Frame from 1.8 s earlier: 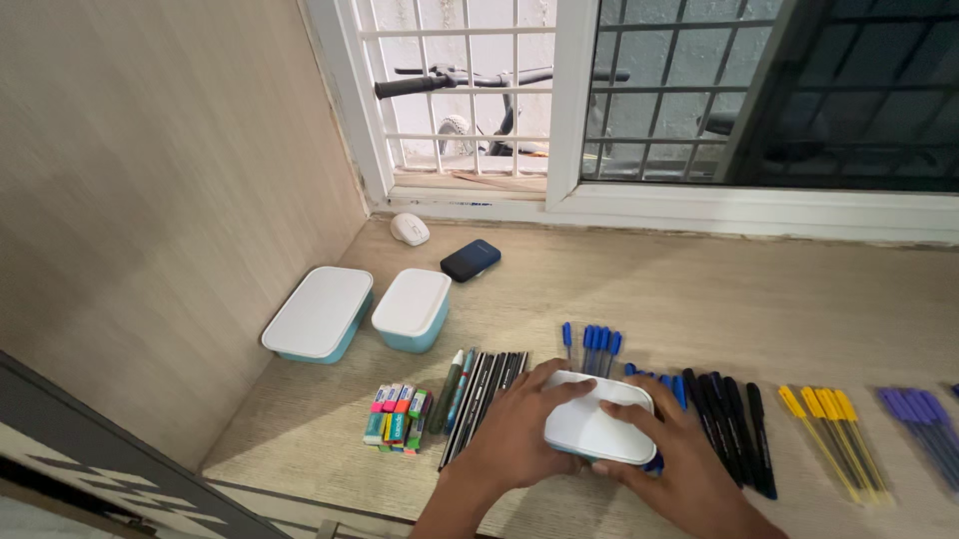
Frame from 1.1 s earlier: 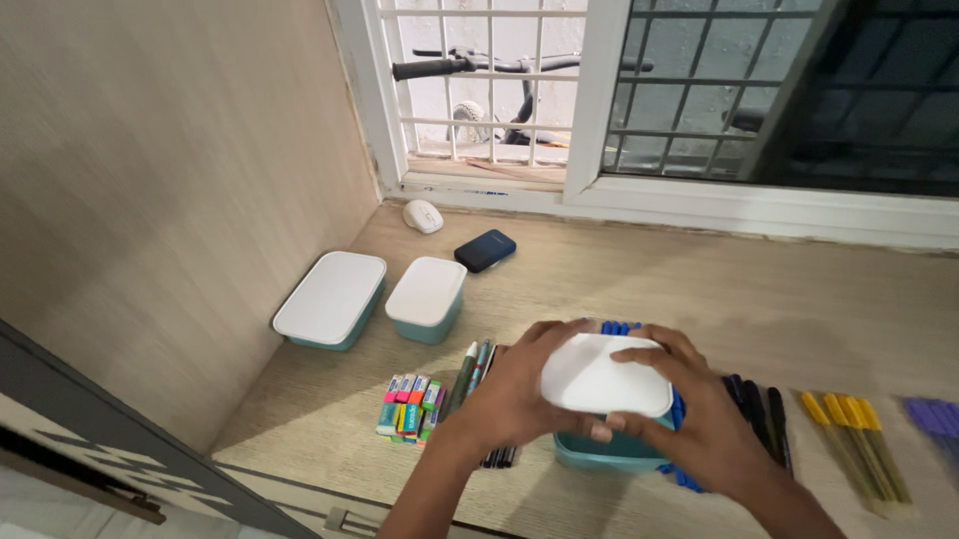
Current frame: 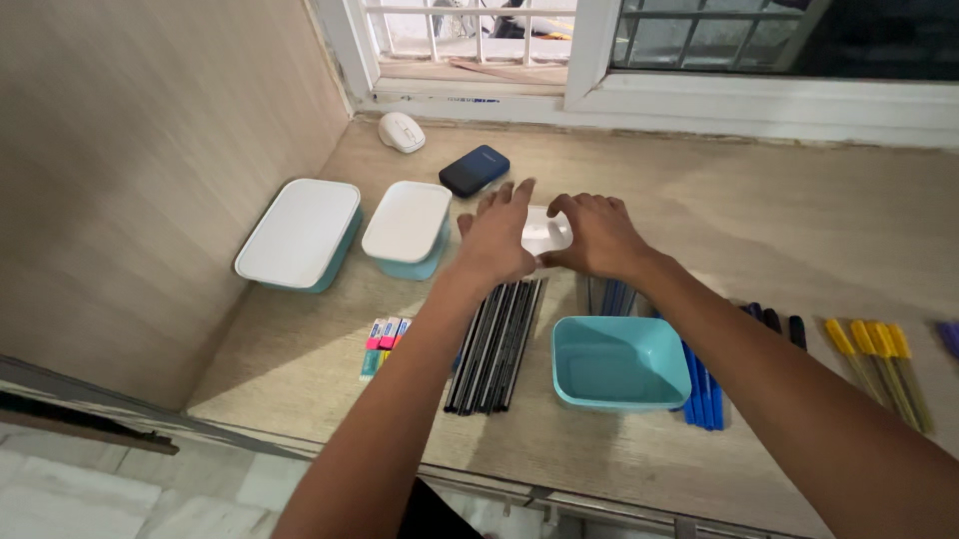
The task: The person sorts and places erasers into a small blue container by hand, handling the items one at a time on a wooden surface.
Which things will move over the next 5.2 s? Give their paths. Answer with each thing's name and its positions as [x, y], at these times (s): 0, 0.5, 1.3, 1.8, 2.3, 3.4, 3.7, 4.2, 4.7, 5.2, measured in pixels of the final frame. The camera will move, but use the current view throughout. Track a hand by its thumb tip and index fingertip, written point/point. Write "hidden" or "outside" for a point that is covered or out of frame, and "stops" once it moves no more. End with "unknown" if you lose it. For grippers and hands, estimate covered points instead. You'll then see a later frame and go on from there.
small blue container: [620, 362] [620, 362] [620, 362] [620, 362] [606, 373] [612, 379] stops
green eraser in paper sleeve: [414, 338] [414, 338] [419, 350] [582, 317] [580, 365] hidden hidden hidden hidden [572, 357]
left hand: [537, 269]/[525, 181] [399, 377]/[345, 302] [427, 418]/[417, 283] [580, 453]/[502, 273] [611, 431]/[531, 285] [617, 442]/[536, 288] [617, 441]/[541, 289] [612, 441]/[534, 284] [612, 442]/[536, 287] [612, 466]/[531, 291]
right hand: [542, 263]/[555, 214] [465, 320]/[469, 304] [420, 372]/[420, 313] [587, 345]/[588, 295] [595, 385]/[573, 345] [595, 387]/[591, 378] [595, 386]/[594, 376] [602, 378]/[594, 374] [613, 379]/[603, 366] [591, 350]/[594, 342]

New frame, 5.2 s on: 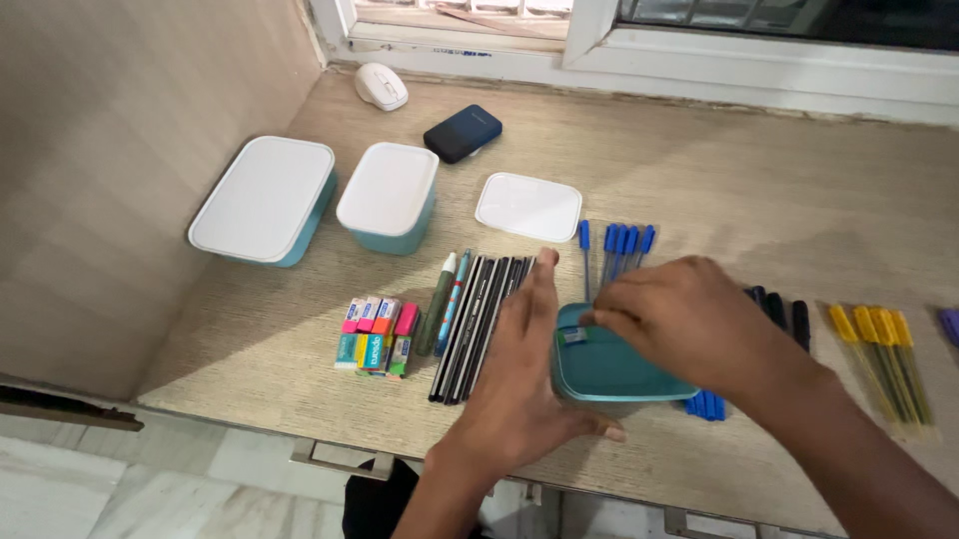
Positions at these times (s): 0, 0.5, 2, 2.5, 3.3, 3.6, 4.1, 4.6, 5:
orange eraser in paper sleeve: [385, 317] [385, 317] [385, 317] [396, 320] [610, 291] [603, 336] [583, 343] [575, 347] [573, 347]
left hand: [618, 446]/[533, 257] [401, 268]/[392, 255] [391, 256]/[391, 242] [390, 254]/[385, 232] [624, 417]/[515, 214] [625, 425]/[552, 228] [621, 415]/[559, 233] [612, 415]/[558, 235] [615, 423]/[569, 245]
right hand: [597, 323]/[599, 313] [435, 318]/[427, 295] [421, 316]/[396, 294] [437, 326]/[406, 308] [630, 297]/[626, 274] [624, 342]/[612, 314] [610, 350]/[610, 339] [608, 353]/[597, 342] [603, 354]/[591, 338]

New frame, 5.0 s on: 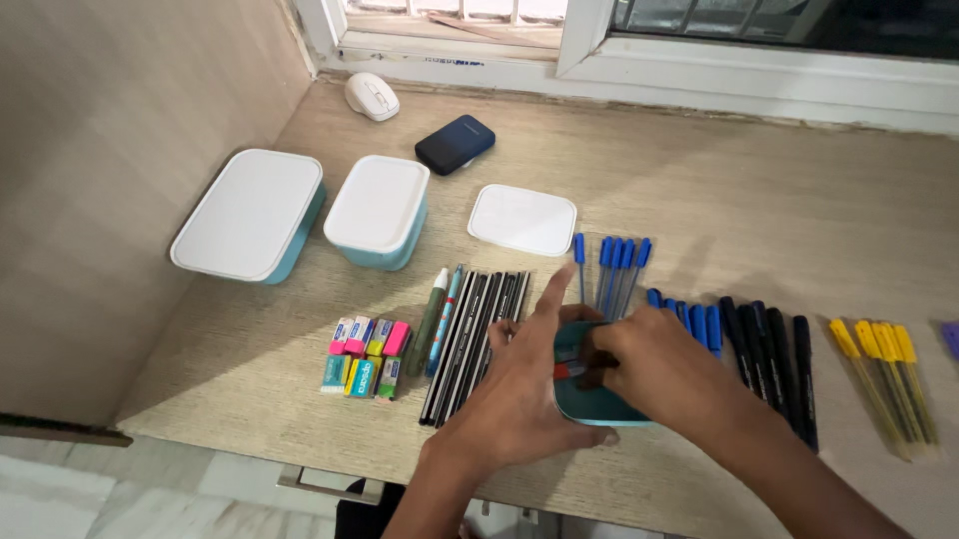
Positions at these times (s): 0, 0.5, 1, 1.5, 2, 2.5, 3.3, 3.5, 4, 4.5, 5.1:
bright pink eraser: [397, 338] [397, 338] [397, 338] [399, 345] [398, 345] [606, 305] [589, 383] [583, 382] [572, 389] [560, 394] [560, 394]
left hand: [610, 455]/[561, 267] [479, 330]/[431, 247] [351, 294]/[352, 280] [355, 289]/[358, 274] [376, 272]/[370, 241] [585, 429]/[523, 210] [600, 455]/[599, 252] [601, 452]/[598, 251] [602, 455]/[600, 257] [606, 444]/[567, 240] [399, 261]/[392, 254]
right hand: [598, 378]/[586, 361] [538, 353]/[532, 330] [401, 346]/[392, 317] [422, 347]/[394, 309] [430, 342]/[412, 332] [628, 312]/[624, 295] [617, 398]/[610, 376] [613, 396]/[596, 375] [594, 397]/[580, 376] [598, 389]/[589, 365] [448, 336]/[442, 317]

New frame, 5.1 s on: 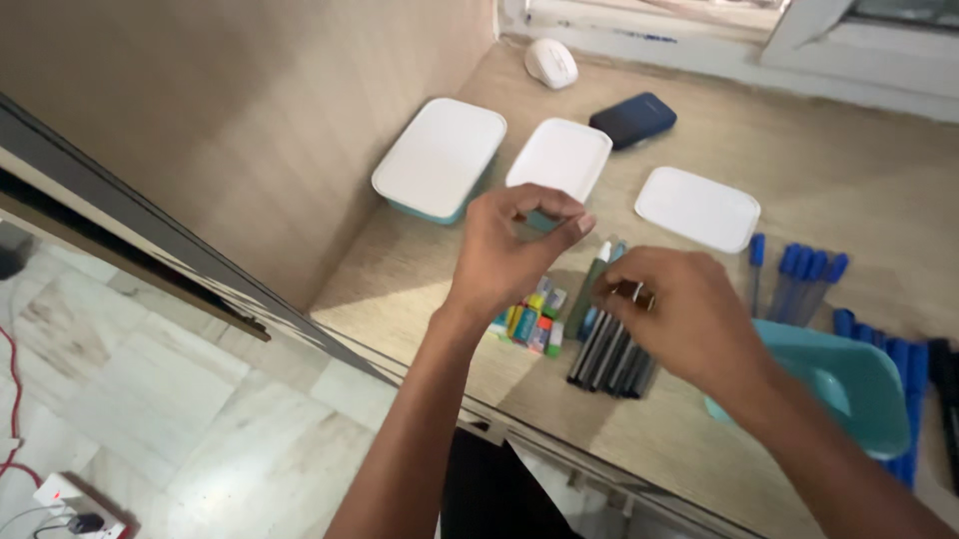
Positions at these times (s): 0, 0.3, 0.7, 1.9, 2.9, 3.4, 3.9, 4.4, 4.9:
pink eraser in paper sleeve: [516, 291] [516, 291] [516, 291] [516, 291] [516, 291] [516, 291] [516, 291] [521, 287] [638, 316]
white eraser in teal sleeve: [494, 320] [494, 320] [494, 320] [496, 311] [485, 309] [458, 274] [466, 279] stops
teal labelled eraser: [524, 325] [524, 325] [524, 325] [544, 279] [540, 300] [482, 258] hidden hidden hidden
yellow eraser: [514, 320] [514, 320] [514, 320] [535, 277] [530, 297] [473, 256] [495, 278] stops
left hand: [585, 221]/[577, 213] [542, 230]/[540, 223] [539, 239]/[538, 230] [524, 351]/[480, 252] [490, 324]/[480, 248] [478, 280]/[434, 225] [463, 301]/[446, 231] [480, 288]/[480, 218] [626, 279]/[644, 145]
right hand: [609, 304]/[605, 285] [566, 309]/[561, 285] [523, 366]/[523, 294] [545, 306]/[556, 260] [536, 324]/[548, 277] [492, 276]/[491, 246] [497, 309]/[517, 257] [509, 300]/[524, 259] [648, 280]/[668, 228]

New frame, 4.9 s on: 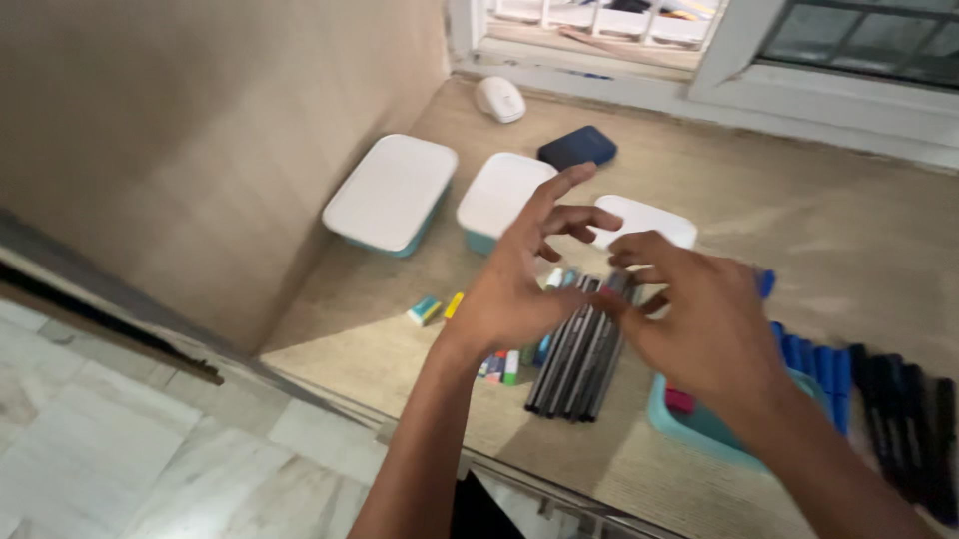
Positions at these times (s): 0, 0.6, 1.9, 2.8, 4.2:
pink eraser in paper sleeve: [596, 335] [739, 364] [678, 416] stops
green eraser in paper sleeve: [511, 367] [511, 367] hidden [511, 368] [782, 353]
left hand: [578, 301]/[588, 173] [689, 457]/[735, 272] [654, 330]/[660, 240] [478, 292]/[476, 265] [700, 460]/[734, 247]
right hand: [601, 301]/[616, 250] [755, 395]/[744, 343] [698, 396]/[692, 384] [511, 393]/[499, 312] [790, 380]/[776, 341]

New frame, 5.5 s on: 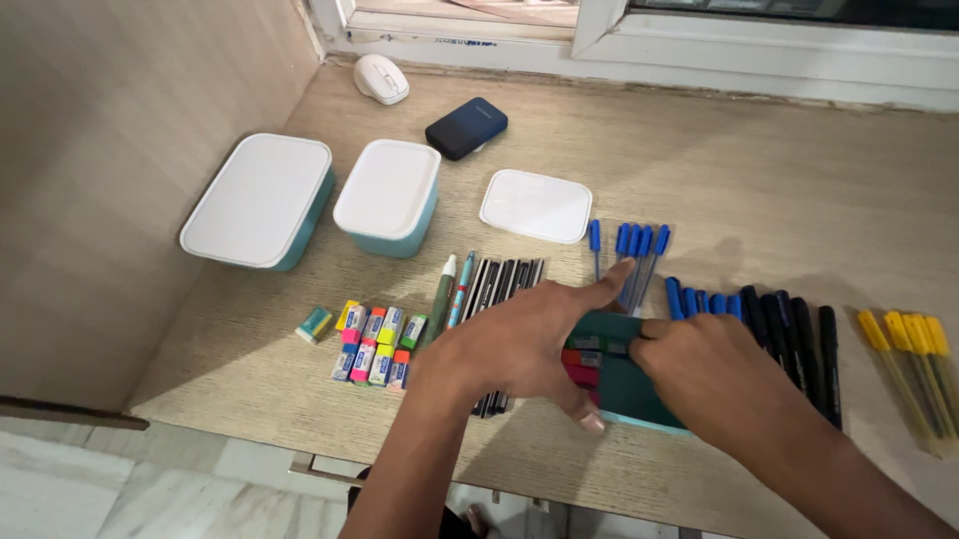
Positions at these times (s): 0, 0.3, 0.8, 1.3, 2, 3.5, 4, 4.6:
small blue container: [629, 371] [629, 375] [617, 392] [617, 392] [617, 392] [626, 389] [614, 386] [613, 388]
green eraser in paper sleeve: [412, 331] [412, 331] [412, 331] [412, 331] [411, 333] [645, 361] [614, 369] [612, 369]
left hand: [581, 435]/[623, 261] [580, 441]/[621, 265] [542, 302]/[540, 272] [378, 357]/[369, 313] [385, 314]/[393, 283] [592, 318]/[613, 305] [602, 318]/[611, 307] [595, 321]/[610, 310]
right hand: [663, 369]/[649, 362] [658, 369]/[647, 363] [591, 368]/[596, 361] [440, 359]/[444, 339] [419, 357]/[421, 308] [643, 380]/[649, 345] [625, 386]/[631, 374] [634, 384]/[624, 376]

